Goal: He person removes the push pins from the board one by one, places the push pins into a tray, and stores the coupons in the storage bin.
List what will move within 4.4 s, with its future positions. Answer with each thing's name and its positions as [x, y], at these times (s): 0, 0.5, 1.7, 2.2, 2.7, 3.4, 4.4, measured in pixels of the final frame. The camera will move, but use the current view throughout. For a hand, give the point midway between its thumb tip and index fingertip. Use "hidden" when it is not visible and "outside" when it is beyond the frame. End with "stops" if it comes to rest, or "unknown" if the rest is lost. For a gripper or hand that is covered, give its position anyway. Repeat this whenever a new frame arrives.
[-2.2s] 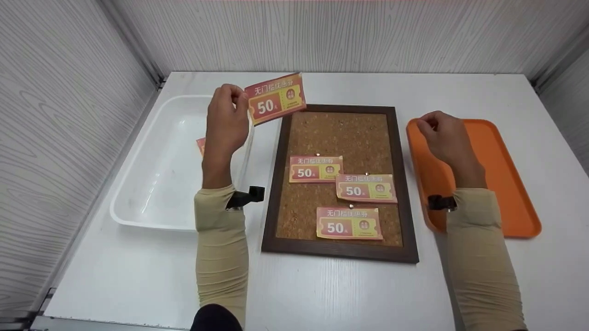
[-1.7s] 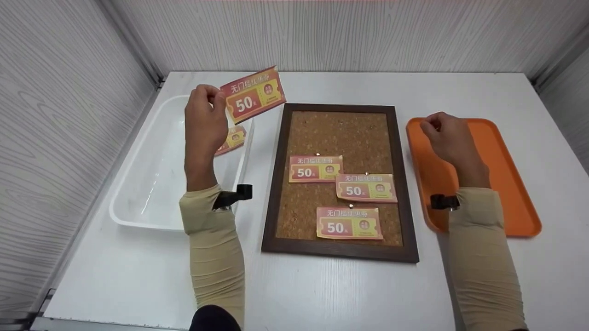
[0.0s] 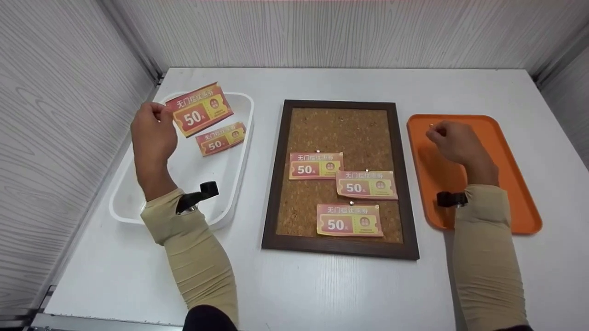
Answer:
red and yellow coupon: [199, 109] [192, 115] [199, 129] [202, 140] [205, 147] [209, 156] [219, 171]
left hand: [163, 105] [157, 110] [167, 121] [170, 130] [175, 137] [177, 144] [174, 125]
right hand: [423, 129] [424, 130] [423, 143] stops

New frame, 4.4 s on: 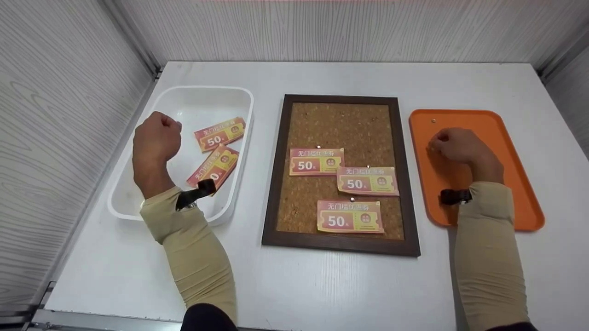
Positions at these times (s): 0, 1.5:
left hand: [172, 121] [225, 89]
right hand: [425, 139] [415, 108]

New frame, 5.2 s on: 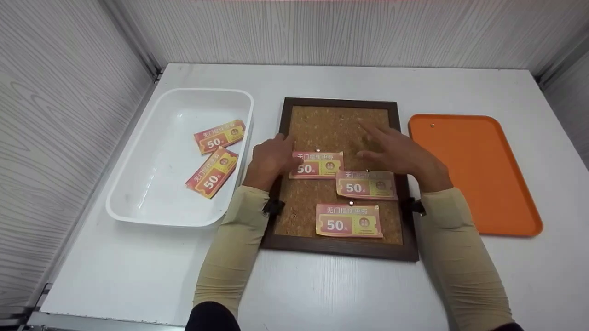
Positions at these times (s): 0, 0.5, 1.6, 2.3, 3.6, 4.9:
right hand: [354, 133] [344, 137] [318, 147] [315, 149] [313, 147] [318, 144]

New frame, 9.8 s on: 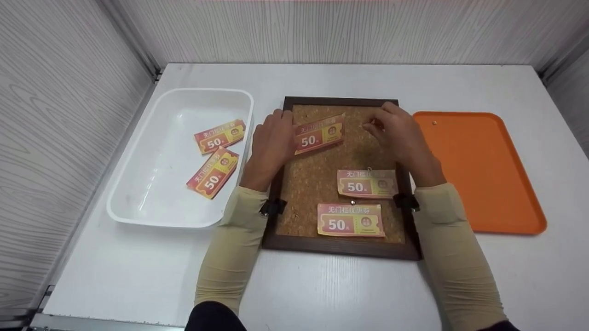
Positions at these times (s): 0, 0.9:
red and yellow coupon: [318, 134] [312, 123]
small metal push pin: [364, 124] [385, 118]
left hand: [292, 124] [282, 113]
right hand: [361, 123] [381, 116]

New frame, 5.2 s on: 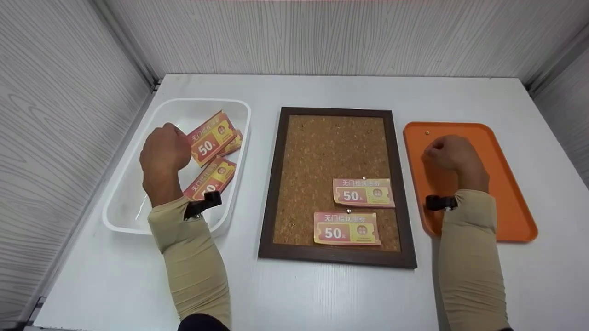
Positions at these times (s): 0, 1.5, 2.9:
red and yellow coupon: [211, 138] [220, 175] [220, 175]
left hand: [180, 135] [183, 149] [216, 97]
right hand: [421, 148] [421, 155] [409, 124]

